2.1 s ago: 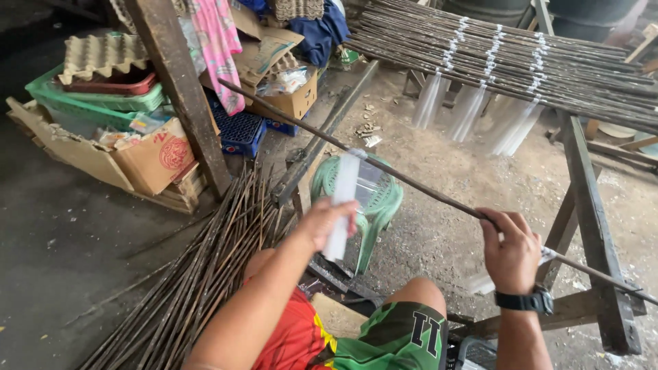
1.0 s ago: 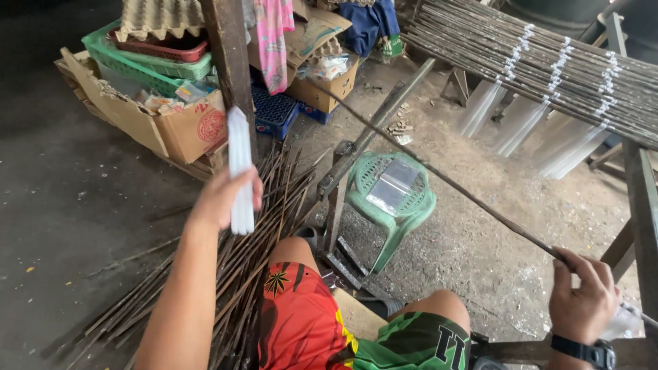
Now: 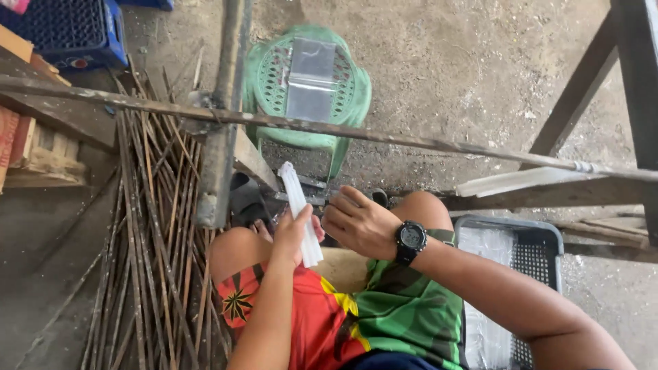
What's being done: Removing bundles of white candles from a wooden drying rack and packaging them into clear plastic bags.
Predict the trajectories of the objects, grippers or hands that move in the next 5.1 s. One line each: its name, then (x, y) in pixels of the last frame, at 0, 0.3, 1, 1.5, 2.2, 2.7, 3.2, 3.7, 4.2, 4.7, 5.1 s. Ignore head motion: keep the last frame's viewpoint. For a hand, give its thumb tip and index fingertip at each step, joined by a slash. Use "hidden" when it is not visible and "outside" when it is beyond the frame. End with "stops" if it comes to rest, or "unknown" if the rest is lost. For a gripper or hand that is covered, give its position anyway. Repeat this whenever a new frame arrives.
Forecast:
bundle of white candles: (301, 214) (302, 210) (301, 220) (290, 203) (369, 229) (383, 304) (366, 295) (364, 261) (405, 256) (452, 279) (469, 286)
clear plastic bag: hidden hidden (321, 92) (332, 150) (380, 260) (387, 243) (414, 234) (371, 247) (411, 271) (453, 289) (471, 294)
left hand: (310, 205)/(312, 210) (310, 202)/(312, 205) (305, 194)/(314, 214) (302, 196)/(304, 204) (382, 258)/(367, 244) (405, 323)/(398, 321) (385, 296)/(380, 294) (350, 254)/(354, 264) (403, 309)/(397, 272) (427, 324)/(421, 300) (444, 329)/(437, 310)
right hand: (331, 229)/(327, 223) (336, 133)/(337, 126) (333, 109)/(337, 111) (346, 154)/(355, 144) (387, 254)/(391, 245) (400, 243)/(401, 236) (372, 293)/(371, 289) (370, 247)/(369, 248) (437, 286)/(419, 270) (465, 280)/(445, 254) (486, 289)/(462, 261)

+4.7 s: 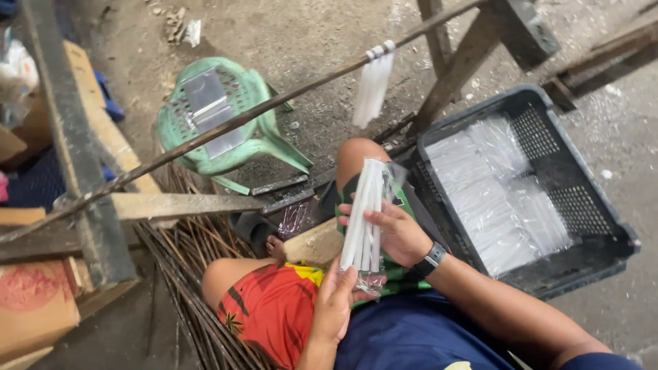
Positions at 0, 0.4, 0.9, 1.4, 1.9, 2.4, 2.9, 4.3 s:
long thin wooden stick: (257, 111) (257, 111) (257, 111) (257, 111) (257, 111) (257, 111) (257, 111) (293, 87)
bundle of white candles: (365, 216) (383, 214) (387, 214) (401, 227) (469, 221) (527, 240) (514, 249) hidden
clear plastic bag: (370, 224) (388, 220) (391, 219) (402, 231) (466, 217) (529, 242) (515, 250) hidden
left hand: (355, 267)/(356, 246) (374, 263)/(375, 247) (366, 260)/(369, 248) (339, 245)/(337, 230) (397, 182)/(398, 180) (370, 218)/(372, 216) (383, 212)/(383, 216) (212, 130)/(192, 125)
right hand: (366, 213)/(353, 197) (380, 212)/(366, 195) (398, 208)/(376, 189) (472, 206)/(466, 162) (468, 218)/(454, 208) (539, 231)/(530, 231) (518, 249)/(520, 248) (364, 69)/(358, 79)

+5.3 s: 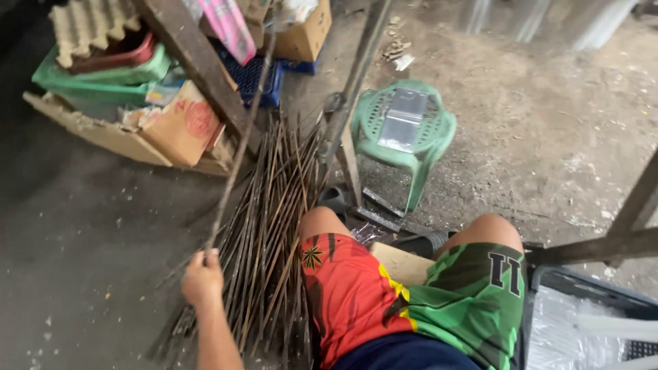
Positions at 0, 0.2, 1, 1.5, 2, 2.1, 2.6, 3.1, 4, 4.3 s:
long thin wooden stick: (234, 170) (241, 208) hidden hidden hidden hidden hidden hidden hidden hidden
bundle of white candles: hidden hidden (439, 211) (426, 214) (422, 210) (423, 209) (424, 205) (425, 205) (421, 206) (401, 197)
clear plastic bag: hidden hidden hidden (402, 135) (404, 135) (404, 135) (406, 139) (408, 132) (429, 65) (485, 186)
left hand: (211, 250)/(204, 256) (234, 242)/(220, 243) (426, 227)/(417, 222) (411, 224)/(405, 222) (410, 221)/(400, 219) (410, 220)/(400, 218) (408, 219)/(399, 216) (409, 219)/(400, 217) (407, 224)/(398, 219) (406, 215)/(397, 213)

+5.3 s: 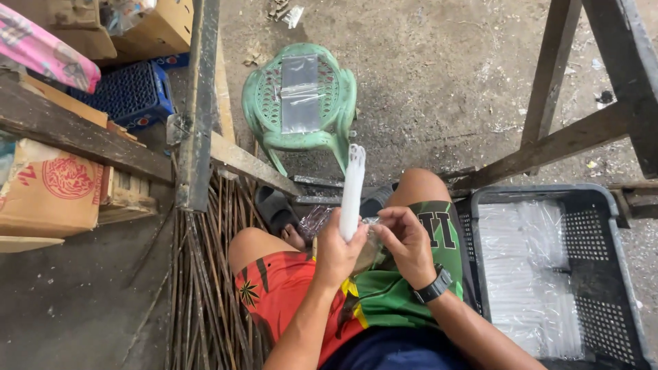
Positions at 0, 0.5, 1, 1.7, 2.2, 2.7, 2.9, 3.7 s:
bundle of white candles: (352, 193) (344, 226) (353, 255) (357, 251) (352, 251) (349, 247) (345, 251) (350, 238)
clear plastic bag: (370, 236) (372, 219) (362, 216) (371, 214) (366, 218) (361, 215) (364, 210) (355, 228)
left hand: (366, 225)/(353, 217) (360, 258)/(354, 253) (350, 287)/(337, 275) (355, 284)/(340, 272) (355, 280)/(346, 277) (345, 275)/(335, 261) (352, 276)/(342, 267) (339, 239)/(352, 237)
right hand: (376, 228)/(381, 212) (386, 214)/(386, 210) (379, 216)/(376, 210) (384, 208)/(377, 204) (374, 207)/(370, 204) (365, 208)/(362, 207) (347, 230)/(345, 226) (354, 225)/(352, 225)

